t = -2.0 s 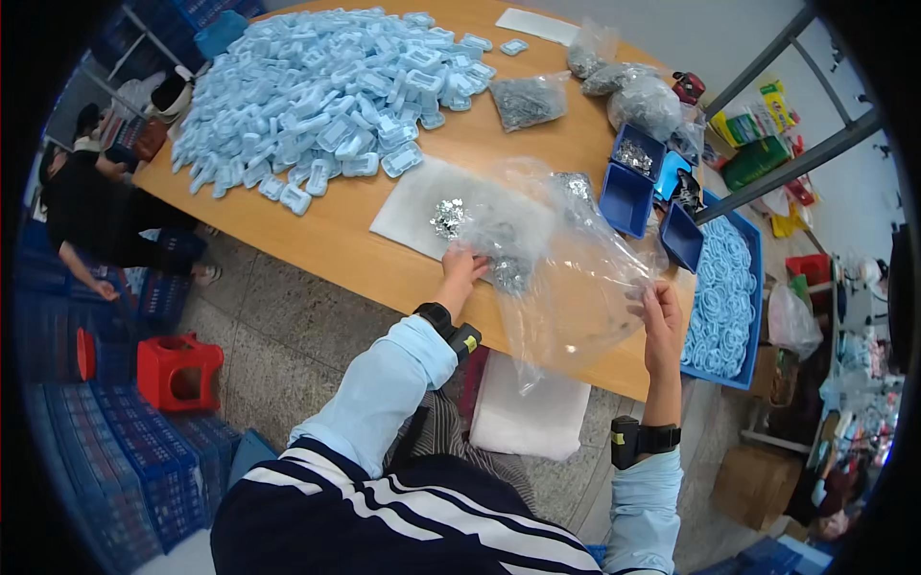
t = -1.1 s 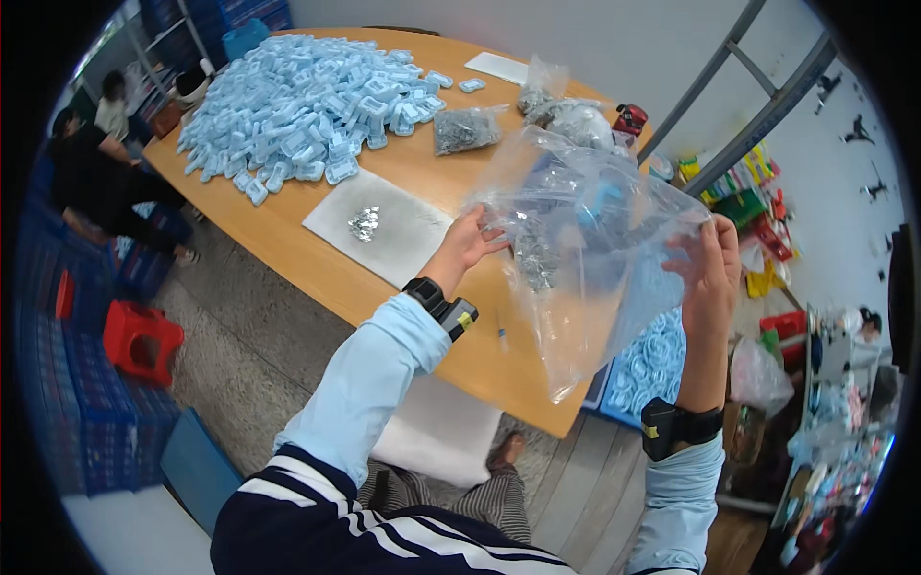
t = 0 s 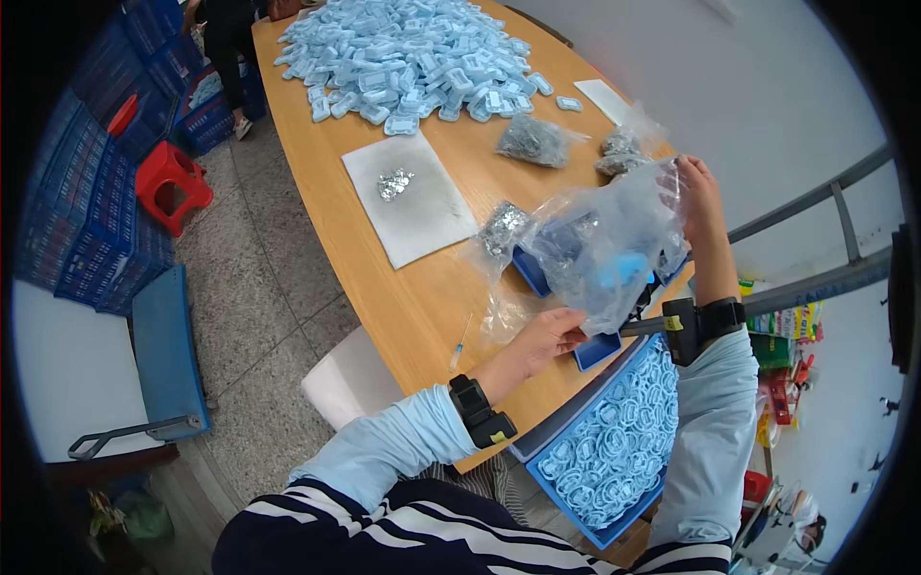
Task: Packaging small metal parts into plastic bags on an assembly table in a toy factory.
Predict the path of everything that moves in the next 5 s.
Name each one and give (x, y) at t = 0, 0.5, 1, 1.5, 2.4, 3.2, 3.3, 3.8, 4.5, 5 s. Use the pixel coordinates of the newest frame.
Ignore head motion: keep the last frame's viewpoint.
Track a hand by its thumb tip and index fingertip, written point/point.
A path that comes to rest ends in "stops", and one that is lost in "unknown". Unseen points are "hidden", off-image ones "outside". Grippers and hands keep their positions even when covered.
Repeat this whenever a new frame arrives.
large clear plastic bag: (604, 247) (612, 224) (613, 223) (612, 220) (638, 224) (653, 234) (660, 237) (667, 239) (644, 247) (668, 291)
left hand: (579, 314)/(587, 319) (599, 300)/(606, 306) (624, 311)/(630, 317) (617, 313)/(625, 321) (572, 274)/(588, 279) (564, 273)/(584, 274) (566, 280)/(580, 279) (558, 286)/(572, 282) (554, 282)/(562, 285) (553, 295)/(553, 283)
right hand: (682, 157)/(676, 160) (669, 126)/(661, 129) (660, 107)/(650, 110) (654, 111)/(647, 116) (672, 95)/(660, 98) (681, 114)/(670, 95) (688, 125)/(681, 95) (717, 135)/(709, 113) (713, 143)/(706, 147) (766, 203)/(759, 202)

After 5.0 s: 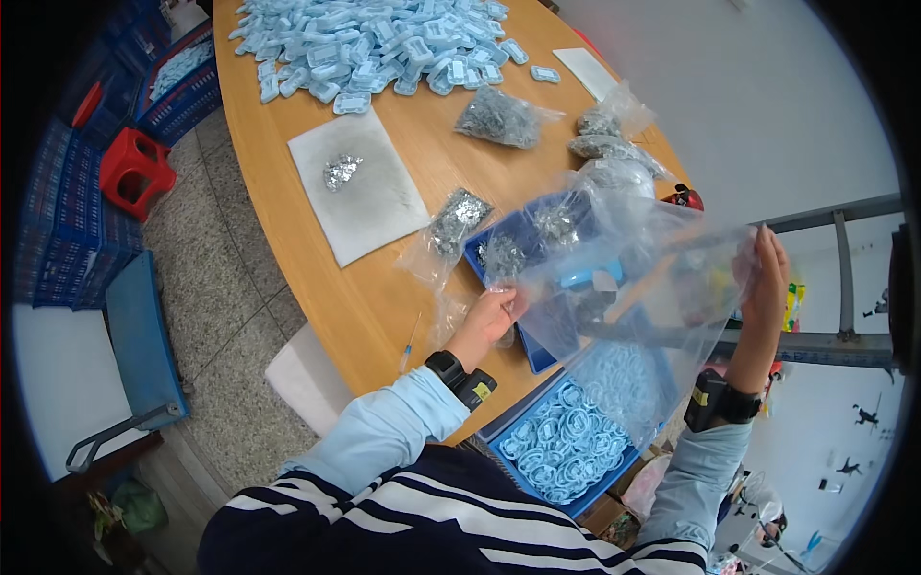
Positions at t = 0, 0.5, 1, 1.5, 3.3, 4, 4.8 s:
large clear plastic bag: (633, 309) (582, 351) (539, 385) (522, 431) hidden hidden hidden
clear bag of small metal parts: (610, 116) (610, 116) (610, 116) (610, 116) (598, 122) (551, 100) (404, 373)
left hand: (510, 292)/(512, 278) (496, 294)/(498, 269) (533, 393)/(543, 401) (431, 399)/(434, 389) (397, 310)/(382, 286) (395, 304)/(382, 277) (344, 322)/(394, 325)
right hand: (761, 234)/(752, 230) (674, 399)/(688, 413) (549, 412)/(569, 371) (531, 438)/(538, 430) (614, 116)/(622, 116) (609, 73)/(592, 77) (439, 338)/(425, 342)

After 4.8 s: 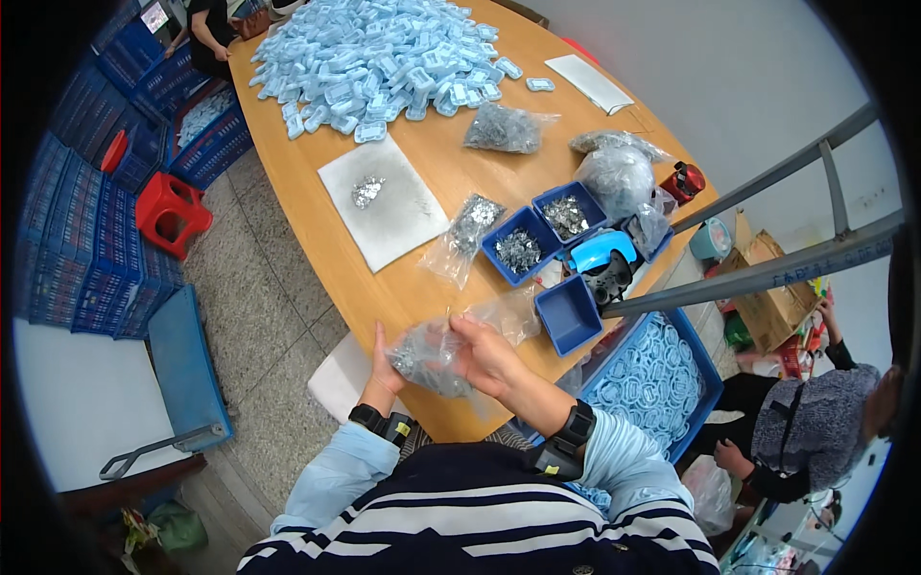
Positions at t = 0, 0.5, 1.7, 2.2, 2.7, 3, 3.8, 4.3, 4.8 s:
clear bag of small metal parts: (432, 358) (452, 366) (461, 359) (468, 352) (460, 358) (473, 356) (495, 333) (490, 328) (467, 334)
handful of small metal parts: hidden hidden hidden hidden hidden hidden (517, 306) (574, 305) (563, 316)
left hand: (377, 320)/(424, 321) (406, 347)/(394, 333) (426, 345)/(432, 330) (440, 338)/(447, 322) (427, 335)/(435, 320) (452, 321)/(458, 303) (502, 267)/(509, 256) (489, 282)/(493, 269) (435, 317)/(431, 310)
right hand: (457, 314)/(444, 319) (460, 338)/(445, 340) (456, 347)/(446, 334) (446, 366)/(438, 335) (447, 358)/(436, 329) (440, 340)/(435, 319) (514, 319)/(513, 312) (565, 310)/(576, 297) (486, 331)/(479, 328)

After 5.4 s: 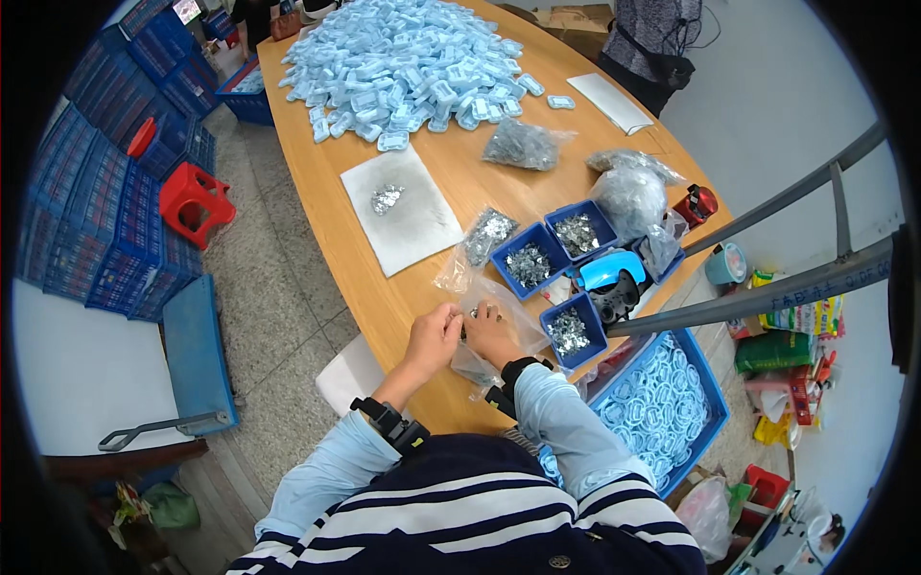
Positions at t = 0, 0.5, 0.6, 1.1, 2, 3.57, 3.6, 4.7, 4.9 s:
handful of small metal parts: hidden (466, 325) (466, 320) (493, 318) (571, 331) hidden hidden hidden hidden
handful of small metal parts: hidden hidden hidden hidden hidden (482, 314) (484, 313) (584, 330) (574, 325)
left hand: (461, 319)/(460, 314) (453, 314)/(451, 308) (451, 311)/(449, 305) (480, 312)/(478, 306) (466, 318)/(464, 314) (464, 314)/(460, 310) (464, 313)/(461, 309) (453, 310)/(450, 309) (450, 314)/(447, 312)
right hand: (469, 335)/(467, 317) (468, 338)/(469, 316) (468, 333)/(467, 313) (482, 329)/(485, 316) (579, 318)/(582, 311) (473, 323)/(472, 310) (474, 320)/(472, 313) (582, 322)/(582, 317) (568, 320)/(575, 309)

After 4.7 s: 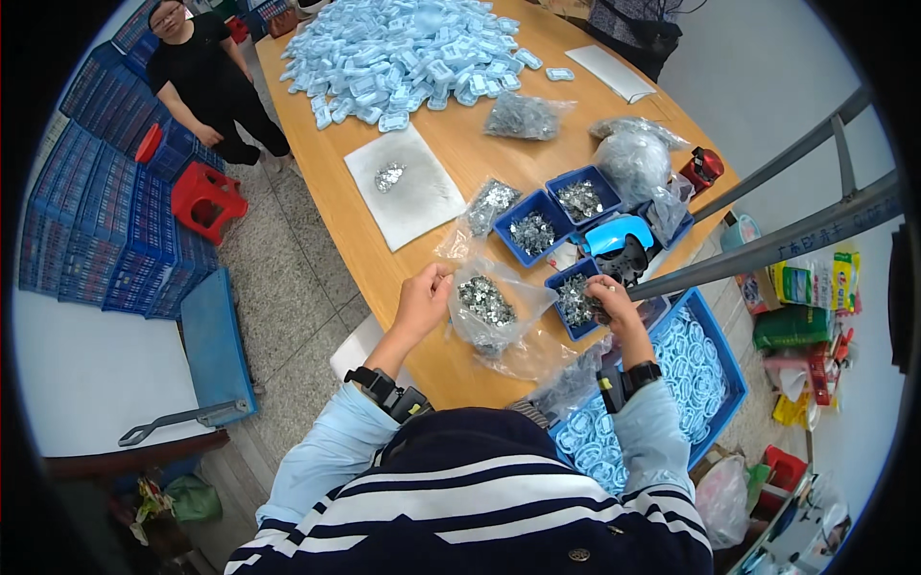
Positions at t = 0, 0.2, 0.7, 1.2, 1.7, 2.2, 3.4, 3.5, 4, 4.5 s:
handful of small metal parts: hidden hidden hidden hidden hidden (485, 297) (506, 309) (519, 307) (579, 286) (578, 289)
left hand: (450, 277)/(447, 276) (447, 281)/(445, 279) (446, 303)/(442, 280) (465, 313)/(465, 287) (465, 314)/(464, 287) (465, 309)/(467, 286) (461, 313)/(460, 287) (459, 312)/(458, 286) (470, 305)/(457, 290) (461, 291)/(459, 294)
right hand: (585, 286)/(585, 282) (573, 286)/(580, 276) (532, 292)/(525, 290) (487, 309)/(486, 298) (484, 306)/(484, 301) (488, 313)/(479, 291) (498, 290)/(490, 300) (515, 283)/(504, 293) (573, 286)/(582, 271) (523, 332)/(517, 285)

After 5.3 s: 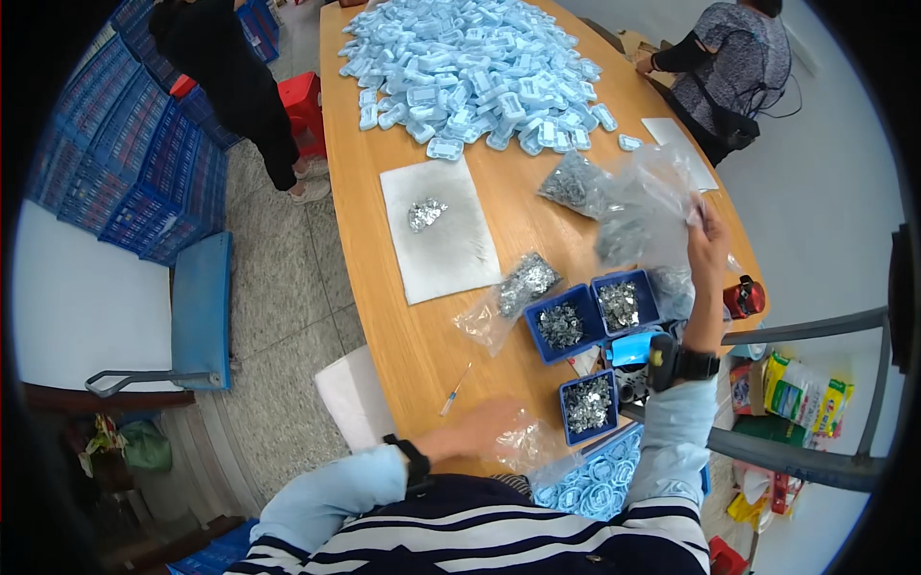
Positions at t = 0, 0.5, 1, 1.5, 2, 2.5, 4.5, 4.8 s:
clear bag of small metal parts: (640, 213) (632, 233) stops
small empty clear plastic bag: (530, 446) (522, 444) (538, 474) (558, 468) (529, 440) (520, 419) (579, 358) (586, 376)
left hand: (505, 439)/(521, 414) (482, 432)/(499, 429) (459, 385)/(467, 368) (461, 403)/(464, 384) (499, 421)/(508, 425) (490, 401)/(500, 394) (558, 332)/(563, 325) (562, 318)/(564, 313)
right hand: (689, 208)/(686, 196) (594, 385)/(597, 379) (530, 493)/(533, 486) (547, 493)/(552, 487) (564, 474)/(586, 458) (559, 437)/(554, 434) (615, 358)/(610, 359) (625, 404)/(621, 399)

